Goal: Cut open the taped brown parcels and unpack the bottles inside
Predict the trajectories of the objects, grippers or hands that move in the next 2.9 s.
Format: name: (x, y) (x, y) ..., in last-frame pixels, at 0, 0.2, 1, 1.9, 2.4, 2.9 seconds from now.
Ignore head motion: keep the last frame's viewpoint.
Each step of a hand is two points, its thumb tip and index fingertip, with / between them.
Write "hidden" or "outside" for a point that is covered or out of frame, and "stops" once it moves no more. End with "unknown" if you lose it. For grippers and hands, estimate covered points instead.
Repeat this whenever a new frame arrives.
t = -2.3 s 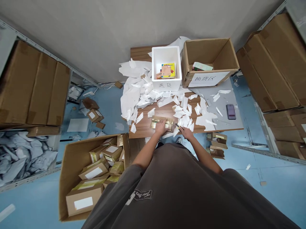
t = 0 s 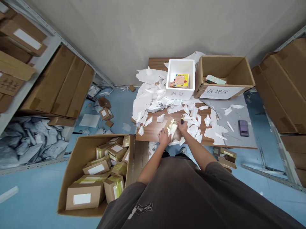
yellow and black utility knife: (182, 120) (183, 119) (181, 120) (183, 133) (183, 137) (184, 135)
left hand: (170, 134)/(167, 128) (168, 135)/(168, 129) (172, 134)/(174, 128) (174, 136)/(174, 126) (174, 132)/(174, 124) (173, 128)/(173, 120)
right hand: (178, 122)/(183, 121) (179, 121)/(183, 120) (177, 123)/(182, 121) (180, 134)/(184, 136) (181, 137)/(185, 141) (184, 136)/(184, 136)

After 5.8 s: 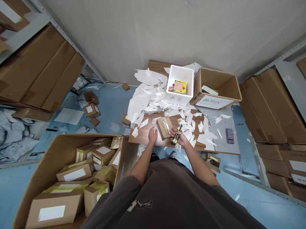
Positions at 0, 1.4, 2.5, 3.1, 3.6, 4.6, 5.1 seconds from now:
yellow and black utility knife: (177, 135) (172, 137) (177, 129) (175, 140) (177, 138) (190, 134) (177, 126)
left hand: (159, 130)/(156, 125) (164, 136)/(162, 123) (167, 140)/(169, 133) (167, 139)/(169, 131) (167, 133)/(168, 124) (166, 130)/(167, 124) (162, 133)/(160, 126)
right hand: (174, 133)/(172, 129) (170, 140)/(171, 139) (175, 131)/(176, 132) (173, 141)/(176, 142) (178, 138)/(178, 140) (188, 134)/(189, 133) (170, 126)/(175, 125)

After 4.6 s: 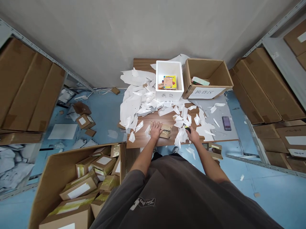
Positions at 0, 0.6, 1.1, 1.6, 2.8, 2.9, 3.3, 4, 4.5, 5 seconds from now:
yellow and black utility knife: (187, 129) (173, 124) (172, 123) (170, 122) (175, 136) (170, 134) (172, 134) (171, 135) (169, 135) (174, 139)
left hand: (163, 129)/(162, 124) (159, 134)/(156, 127) (156, 134)/(160, 132) (163, 140)/(162, 131) (163, 141)/(163, 132) (163, 141)/(163, 133) (164, 141)/(164, 135) (162, 142)/(164, 136) (162, 142)/(165, 137) (164, 143)/(166, 139)
right hand: (185, 130)/(186, 128) (166, 126)/(171, 123) unknown

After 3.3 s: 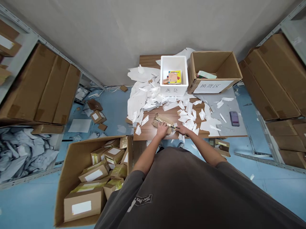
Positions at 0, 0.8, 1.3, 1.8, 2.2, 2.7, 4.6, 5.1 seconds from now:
small taped brown parcel: (164, 125) (165, 124) (167, 124) (168, 126) (167, 125) (167, 127) (164, 124) (151, 122)
yellow and black utility knife: (175, 128) (175, 129) (173, 129) (178, 133) (181, 136) hidden (197, 126) (197, 126)
left hand: (168, 134)/(168, 128) (166, 135)/(168, 130) (166, 135)/(168, 130) (167, 136)/(170, 132) (167, 134)/(169, 129) (170, 128)/(171, 120) (159, 125)/(159, 120) (148, 128)/(150, 125)

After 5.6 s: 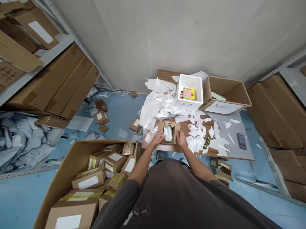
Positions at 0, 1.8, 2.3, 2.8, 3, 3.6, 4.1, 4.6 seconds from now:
green and white product box: (168, 132) (165, 130) (188, 132) (193, 139) stops
left hand: (165, 137)/(164, 140) (163, 144)/(162, 144) (162, 144)/(161, 142) (186, 141)/(187, 135) (190, 142)/(192, 137) (189, 143)/(192, 137) (188, 131)/(190, 126) (187, 137)/(191, 133)
right hand: (178, 135)/(178, 131) (162, 131)/(170, 121) (186, 134)/(189, 127) unknown

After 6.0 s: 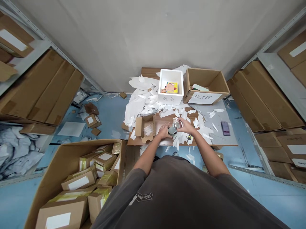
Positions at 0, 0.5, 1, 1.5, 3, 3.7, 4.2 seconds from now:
light blue bottle: (175, 127) (181, 115) (183, 113) (186, 108) (187, 109) (186, 111) (182, 115)
left hand: (173, 137)/(170, 123) (180, 125)/(176, 109) (187, 125)/(178, 101) (189, 124)/(180, 100) (191, 128)/(178, 100) (190, 128)/(177, 101) (186, 133)/(177, 107)
right hand: (178, 130)/(176, 122) (183, 113)/(185, 103) (182, 117)/(189, 97) (184, 117)/(189, 98) (184, 121)/(193, 98) (182, 121)/(190, 99) (177, 123)/(185, 103)

